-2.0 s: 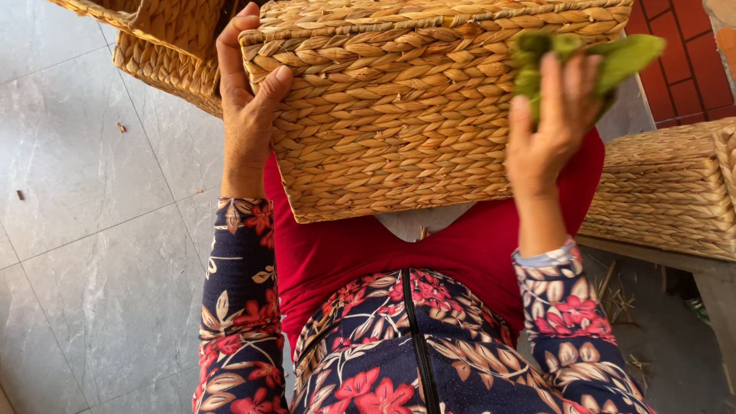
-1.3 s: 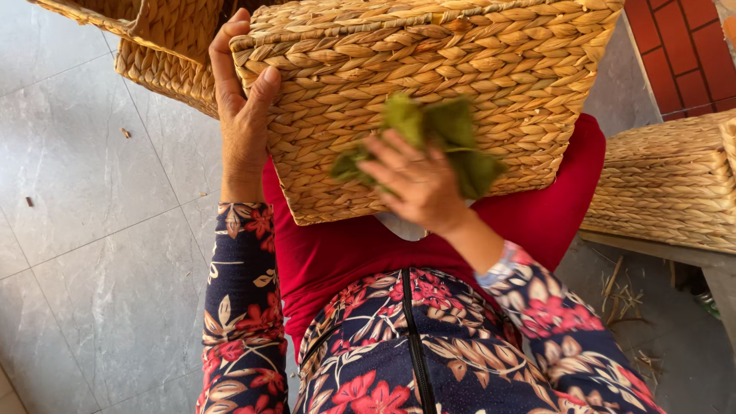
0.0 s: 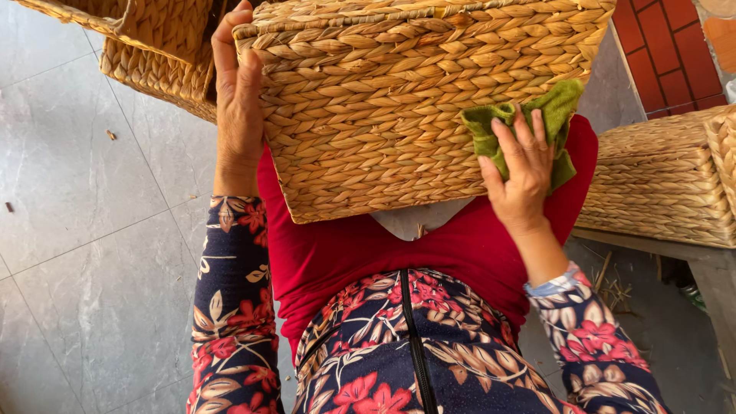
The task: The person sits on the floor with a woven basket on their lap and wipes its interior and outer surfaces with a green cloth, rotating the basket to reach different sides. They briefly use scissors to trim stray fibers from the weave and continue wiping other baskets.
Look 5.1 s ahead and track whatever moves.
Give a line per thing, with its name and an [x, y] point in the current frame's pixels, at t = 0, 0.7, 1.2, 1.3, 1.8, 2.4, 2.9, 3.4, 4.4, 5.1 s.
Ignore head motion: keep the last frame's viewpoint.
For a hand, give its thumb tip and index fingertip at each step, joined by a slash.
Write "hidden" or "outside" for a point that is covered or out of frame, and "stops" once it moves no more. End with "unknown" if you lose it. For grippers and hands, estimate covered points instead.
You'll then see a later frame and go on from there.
rectangular woven basket: [417, 106] [423, 106] [427, 104] [417, 106] [417, 111] [407, 112] [410, 116] [414, 106] [379, 105] [401, 115]
green cloth: [529, 132] [408, 114] [458, 86] [365, 100] [566, 39] [318, 133] [549, 97] [327, 174] [305, 147] [419, 115]
left hand: [248, 55]/[248, 22] [211, 58]/[246, 32] [218, 53]/[244, 25] [208, 54]/[238, 24] [215, 57]/[237, 23] [219, 51]/[230, 18] [233, 51]/[229, 19] [227, 50]/[220, 19] [199, 47]/[214, 15] [215, 51]/[226, 17]
right hand: [477, 152]/[491, 119] [381, 154]/[371, 128] [386, 107]/[390, 69] [308, 141]/[290, 105] [536, 54]/[552, 15] [275, 189]/[252, 150] [513, 114]/[531, 79] [302, 241]/[275, 219] [284, 221]/[254, 190] [356, 159]/[353, 126]

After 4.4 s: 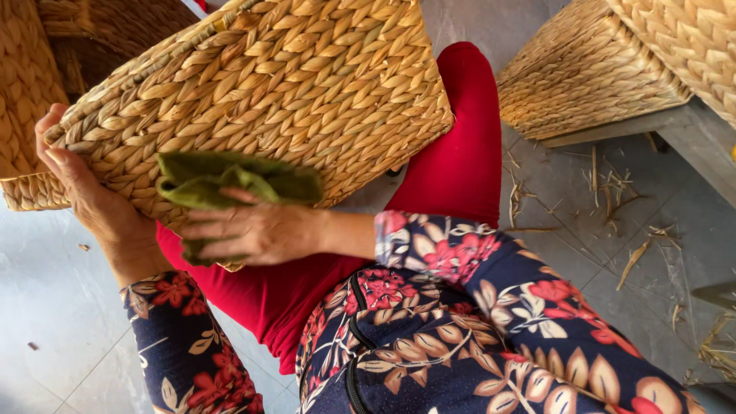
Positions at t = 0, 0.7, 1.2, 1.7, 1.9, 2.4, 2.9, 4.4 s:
rectangular woven basket: [270, 121] [298, 119] [293, 121] [307, 98] [306, 101] [302, 104] [300, 110] [299, 113]
green cloth: [228, 190] [309, 113] [358, 16] [256, 56] [155, 116] outside [171, 125] [397, 42]
left hand: [46, 157]/[59, 116] [80, 148]/[81, 110] [79, 157]/[86, 109] [70, 160]/[95, 98] [54, 172]/[87, 100] [69, 156]/[104, 98] [46, 178]/[87, 109] [93, 140]/[97, 104]
right hand: [243, 265]/[195, 252] [276, 180]/[250, 153] [352, 63]/[335, 31] [213, 125]/[179, 82] [158, 188]/[91, 161] outside [174, 204]/[122, 181] [365, 94]/[352, 60]

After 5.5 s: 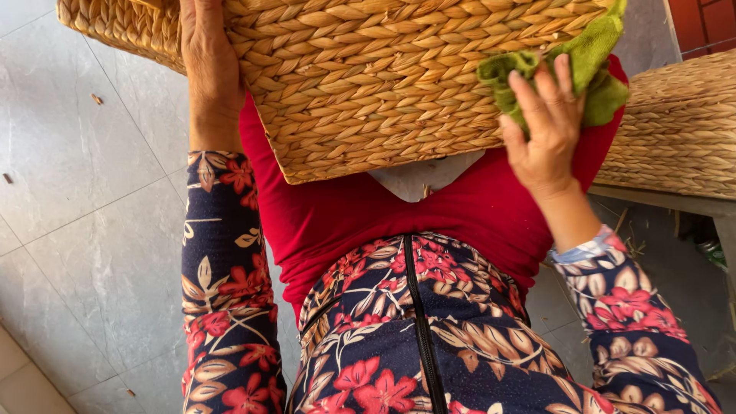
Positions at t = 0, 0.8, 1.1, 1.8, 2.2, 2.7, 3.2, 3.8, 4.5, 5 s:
rectangular woven basket: [414, 64] [399, 63] [399, 59] [434, 40] [427, 43] [416, 51] [408, 51] [415, 63] [417, 62] [426, 51]
green cloth: [558, 76] [487, 74] [528, 52] outside [366, 13] outside [330, 88] [555, 68] [452, 106] [376, 118]
right hand: [496, 115]/[506, 78] [446, 124]/[440, 96] [460, 84]/[469, 49] [528, 2]/outside [297, 64]/[272, 19] outside [293, 147]/[271, 123] [501, 106]/[508, 80] [427, 159]/[415, 136] [333, 187]/[311, 168]

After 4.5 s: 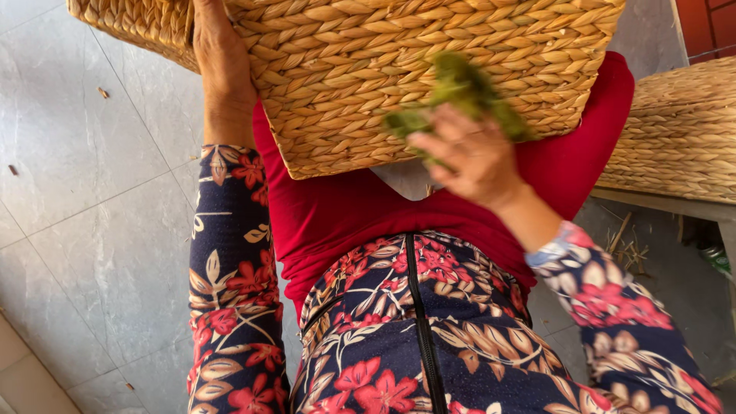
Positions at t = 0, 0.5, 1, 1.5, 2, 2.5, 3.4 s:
rectangular woven basket: [423, 60] [433, 49] [394, 58] [402, 55] [439, 40] [438, 36] [431, 31]
green cloth: [458, 103] [381, 115] [549, 43] [365, 27] outside outside outside
right hand: [431, 157]/[420, 133] [337, 183]/[315, 163] [502, 91]/[507, 63] [321, 99]/[302, 69] outside outside outside

